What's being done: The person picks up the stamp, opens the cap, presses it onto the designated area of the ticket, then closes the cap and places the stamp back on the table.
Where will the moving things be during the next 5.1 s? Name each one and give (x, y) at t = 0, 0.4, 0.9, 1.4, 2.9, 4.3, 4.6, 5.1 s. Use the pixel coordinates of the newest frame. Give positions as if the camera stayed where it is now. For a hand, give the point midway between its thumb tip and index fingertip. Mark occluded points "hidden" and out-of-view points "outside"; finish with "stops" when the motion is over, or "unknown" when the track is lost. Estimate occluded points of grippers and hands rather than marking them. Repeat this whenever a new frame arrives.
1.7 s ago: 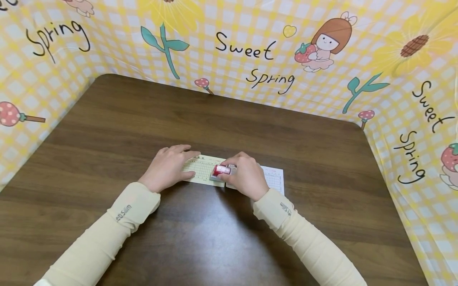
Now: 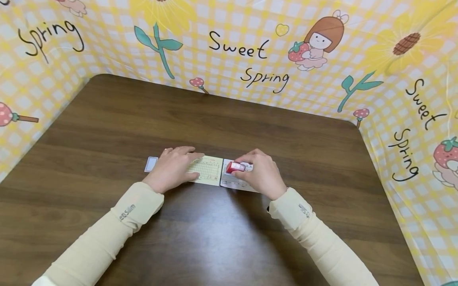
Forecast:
red and gray stamp: (234, 168) (239, 169) (243, 170) (248, 171) (263, 173) (274, 177) stops
left hand: (194, 164) (197, 164) (203, 165) (212, 166) (224, 170) (235, 174) stops
right hand: (227, 168) (230, 169) (236, 170) (242, 170) (256, 172) (267, 176) (267, 178) (268, 180)

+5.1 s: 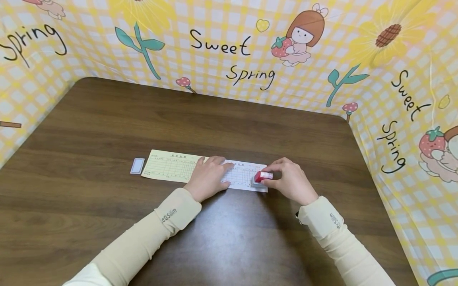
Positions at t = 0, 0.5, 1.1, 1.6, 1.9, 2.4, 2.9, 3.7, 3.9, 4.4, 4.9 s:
red and gray stamp: (262, 178) (263, 179) (262, 181) (262, 181) (262, 180) (262, 179) (263, 173) (254, 169) (252, 169) (247, 168) (241, 168)
left hand: (224, 174) (224, 174) (224, 174) (224, 174) (224, 175) (223, 173) (219, 171) (207, 167) (204, 167) (199, 166) (193, 164)
right hand: (255, 178) (256, 179) (255, 180) (255, 181) (255, 181) (254, 179) (256, 173) (248, 169) (245, 169) (239, 170) (233, 169)

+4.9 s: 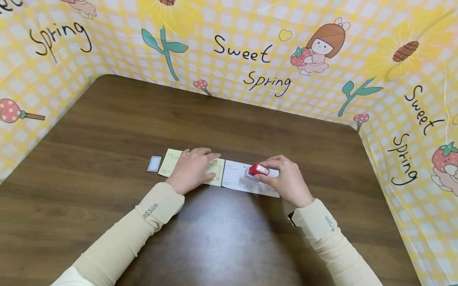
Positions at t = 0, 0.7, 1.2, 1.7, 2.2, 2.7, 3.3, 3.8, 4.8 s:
red and gray stamp: (257, 171) (250, 169) (246, 170) stops
left hand: (210, 164) (199, 161) (189, 160) (180, 159) (174, 159) (164, 159) (152, 159) (150, 161) (148, 163)
right hand: (249, 172) (242, 171) stops

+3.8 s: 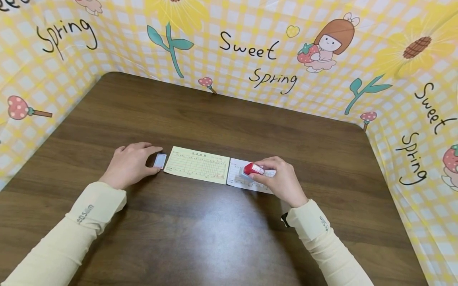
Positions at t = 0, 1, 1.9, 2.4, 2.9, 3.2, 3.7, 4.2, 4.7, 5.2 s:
pale blue stamp cap: (160, 160) (159, 160) (162, 159) (168, 158) (175, 160) (181, 160) (190, 161) (199, 162) (206, 163) (215, 165)
left hand: (155, 158) (154, 160) (156, 159) (163, 159) (170, 160) (175, 161) (183, 161) (191, 162) (198, 163) (206, 166)

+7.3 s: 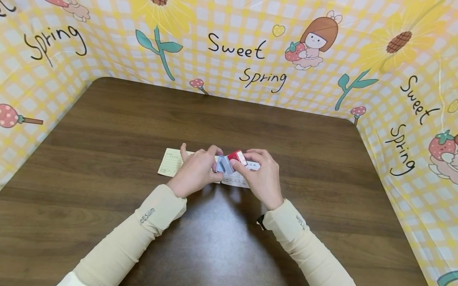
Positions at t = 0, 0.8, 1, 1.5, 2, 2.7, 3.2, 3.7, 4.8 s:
red and gray stamp: (234, 161) (238, 162) (238, 162) (239, 162) (240, 161) (241, 160) (243, 159) stops
pale blue stamp cap: (220, 165) (225, 165) (226, 165) (228, 165) (229, 164) (230, 163) (231, 162) stops
left hand: (213, 165) (218, 166) (219, 166) (219, 166) (220, 164) (220, 159) (219, 159) (221, 162) (225, 160)
right hand: (228, 160) (233, 161) (233, 162) (234, 161) (236, 159) (237, 158) (238, 157) stops

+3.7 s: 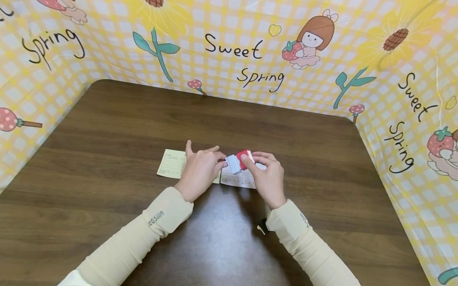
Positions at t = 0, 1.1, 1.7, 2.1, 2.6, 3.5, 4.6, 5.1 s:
red and gray stamp: (242, 160) (244, 159) (243, 160) (246, 159) (253, 161) (270, 164) (289, 171) (289, 173)
pale blue stamp cap: (231, 164) (233, 162) (232, 161) (234, 162) (244, 164) (263, 168) (282, 174) (282, 177)
left hand: (219, 162) (223, 160) (222, 161) (218, 160) (205, 157) (189, 154) (163, 154) (161, 155)
right hand: (237, 159) (239, 158) (238, 159) (240, 157) (248, 159) (264, 162) (284, 168) (283, 170)

